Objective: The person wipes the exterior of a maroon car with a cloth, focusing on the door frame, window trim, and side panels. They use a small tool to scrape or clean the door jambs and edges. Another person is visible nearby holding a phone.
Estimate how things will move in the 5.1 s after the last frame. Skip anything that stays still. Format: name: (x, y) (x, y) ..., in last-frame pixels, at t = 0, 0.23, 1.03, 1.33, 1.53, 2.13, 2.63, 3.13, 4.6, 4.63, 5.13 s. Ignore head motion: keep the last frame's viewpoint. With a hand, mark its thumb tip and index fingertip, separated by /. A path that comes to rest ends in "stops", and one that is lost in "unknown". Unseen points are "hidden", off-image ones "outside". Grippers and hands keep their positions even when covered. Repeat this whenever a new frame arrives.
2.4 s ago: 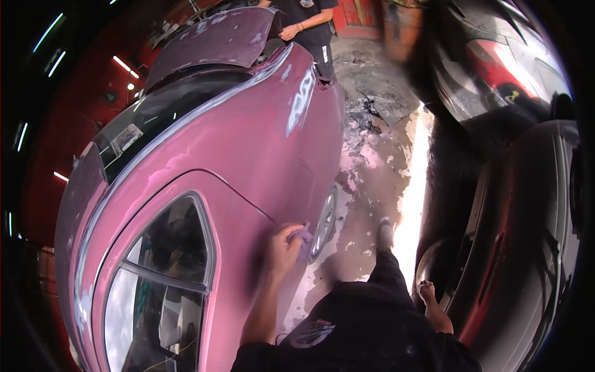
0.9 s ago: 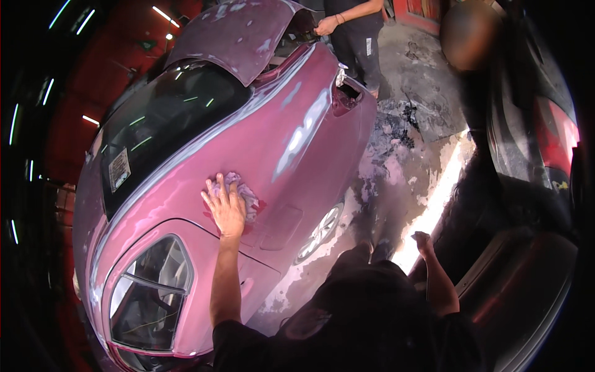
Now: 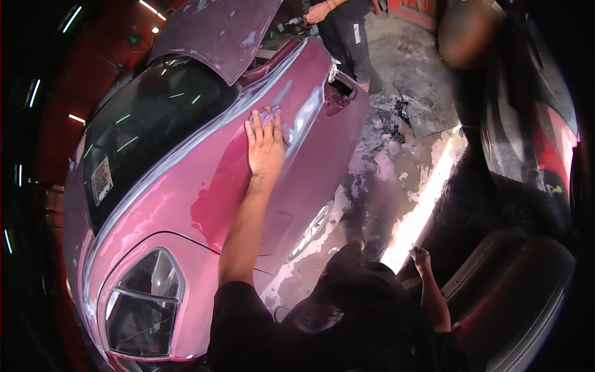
light purple cloth: (269, 119) (253, 150) (216, 200) (224, 165) (251, 128) (229, 162) (271, 116) (301, 69) (231, 240) (228, 246) (207, 282)
dark grey sandpaper piece: (413, 253) (415, 249) (414, 227) (414, 261) (417, 257) (411, 265) (417, 258) (406, 274) hidden hidden hidden
left hand: (275, 138)/(275, 116) (257, 169)/(261, 146) (221, 199)/(212, 182) (238, 172)/(224, 154) (265, 140)/(257, 119) (235, 165)/(219, 146) (283, 135)/(285, 114) (311, 85)/(311, 70) (236, 240)/(236, 222) (232, 248)/(232, 233) (214, 284)/(203, 276)
right hand: (416, 251)/(412, 251) (416, 244)/(412, 246) (418, 223)/(412, 225) (416, 255)/(412, 257) (418, 252)/(415, 254) (412, 260)/(410, 262) (420, 258)/(416, 252) (410, 273)/(406, 271) (394, 241)/(395, 240) (393, 240)/(395, 240) (380, 252)/(379, 252)

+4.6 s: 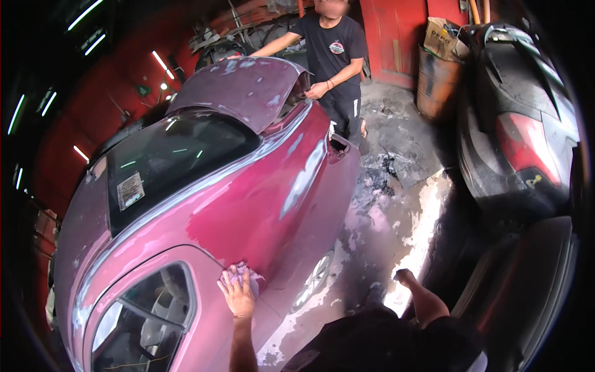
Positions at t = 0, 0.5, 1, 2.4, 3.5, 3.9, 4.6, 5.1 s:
light purple cloth: (242, 277) (216, 316) (211, 327) outside outside outside outside outside
dark grey sandpaper piece: hidden hidden hidden hidden (275, 347) outside outside outside
left hand: (246, 281)/(247, 264) (222, 319)/(213, 308) (210, 329)/(199, 321) outside outside outside outside outside
right hand: (394, 278)/(396, 278) (383, 289)/(382, 289) (373, 296)/(375, 296) (348, 298)/(348, 297) (271, 343)/(268, 343) outside outside outside

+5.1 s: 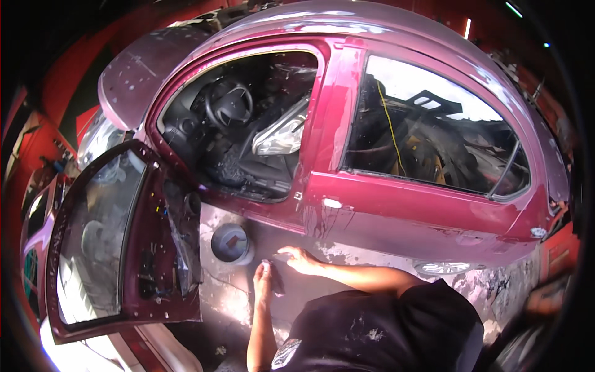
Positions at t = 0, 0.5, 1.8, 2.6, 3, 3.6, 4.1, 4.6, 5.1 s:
light purple cloth: (273, 277) (334, 254) (403, 247) (462, 205) (444, 190) (440, 192) stops
dark grey sandpaper piece: (282, 257) hidden (404, 261) (522, 223) (495, 212) (521, 197) (526, 195) (511, 210) (527, 182)
left hand: (267, 264)/(271, 263) (332, 236)/(344, 243) (406, 253)/(405, 246) (454, 206)/(466, 200) (436, 195)/(447, 192) (432, 204)/(443, 193) (431, 203)/(441, 193) (433, 206)/(442, 194) (431, 200)/(442, 195)
right hand: (288, 262)/(279, 251) (342, 262)/(337, 248) (418, 250)/(407, 246) (520, 224)/(522, 224) (484, 206)/(496, 206) (509, 195)/(518, 194) (515, 194)/(522, 193) (506, 200)/(516, 197) (517, 185)/(524, 184)

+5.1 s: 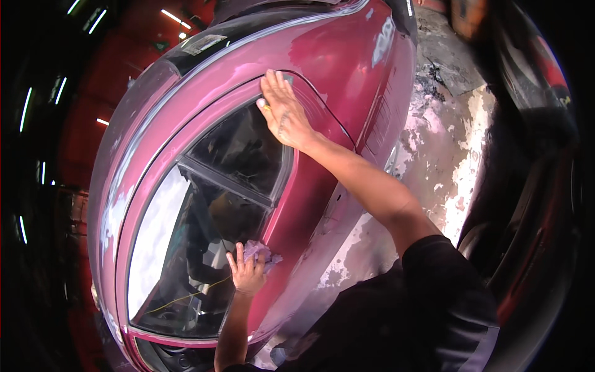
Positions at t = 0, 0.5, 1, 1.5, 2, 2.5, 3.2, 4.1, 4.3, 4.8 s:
light purple cloth: (259, 255) (259, 255) (260, 253) (261, 249) (330, 222) (300, 216) (263, 253) stops
dark grey sandpaper piece: (280, 84) (319, 128) (310, 99) (303, 86) (347, 195) (333, 205) (305, 162) (300, 139) (302, 147) (300, 109)
left hand: (264, 265)/(262, 252) (267, 263)/(261, 251) (271, 265)/(260, 249) (271, 259)/(269, 247) (331, 207)/(330, 201) (306, 219)/(302, 213) (269, 257)/(265, 253) stops
right hand: (277, 115)/(282, 91) (296, 134)/(300, 109) (297, 122)/(302, 99) (301, 102)/(297, 89) (360, 185)/(350, 179) (319, 183)/(322, 182) (306, 142)/(311, 143) (301, 121)/(307, 124) (302, 118)/(308, 123) (292, 91)/(301, 91)

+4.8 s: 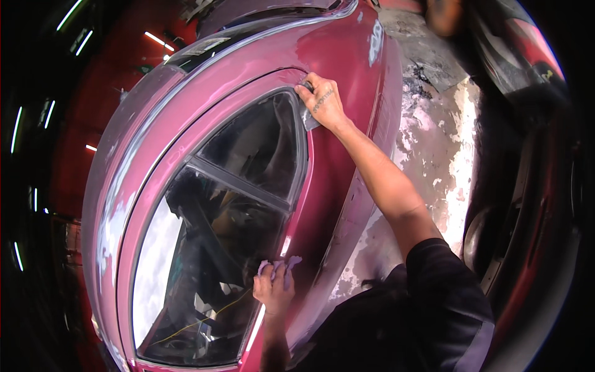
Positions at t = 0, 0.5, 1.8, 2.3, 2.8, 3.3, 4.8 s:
light purple cloth: (280, 268) (279, 268) (282, 267) (282, 265) (281, 268) (282, 263) (174, 149)
dark grey sandpaper piece: (309, 108) hidden hidden hidden hidden (317, 154) (451, 226)
left hand: (285, 271)/(283, 265) (286, 272)/(282, 263) (291, 274)/(284, 262) (291, 272)/(284, 261) (291, 273)/(284, 262) (290, 268)/(285, 259) (196, 150)/(179, 128)
right hand: (300, 89)/(307, 90) (289, 88)/(292, 86) (260, 114)/(255, 108) (212, 149)/(209, 144) (292, 90)/(288, 87) (313, 134)/(317, 133) (451, 211)/(450, 214)

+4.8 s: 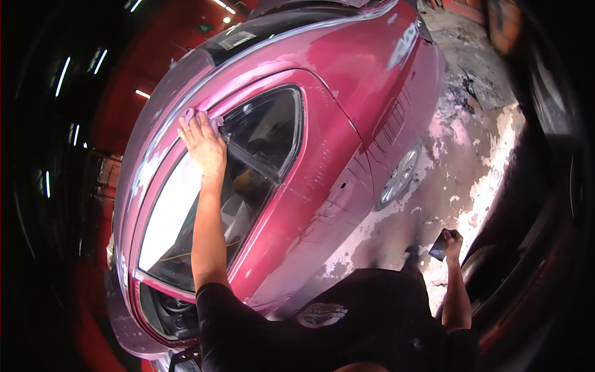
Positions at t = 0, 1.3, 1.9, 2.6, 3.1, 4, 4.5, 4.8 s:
light purple cloth: (201, 121) (336, 295) (295, 334) (269, 346) (278, 346) (292, 347) (279, 351) (208, 352)
dark grey sandpaper piece: (441, 246) (354, 258) (279, 325) (259, 346) hidden hidden hidden hidden
left hand: (217, 123)/(206, 107) (333, 285)/(334, 277) (281, 326)/(286, 321) (261, 348)/(265, 344) (249, 364)/(254, 359) (302, 339)/(299, 337) (289, 347)/(291, 345) (263, 347)/(263, 346)
right hand: (445, 231)/(444, 234) (348, 250)/(350, 246) (274, 320)/(275, 315) (256, 344)/(259, 342) (245, 362)/(246, 361) (289, 340)/(292, 341) (274, 346)/(277, 346) (209, 350)/(209, 352)

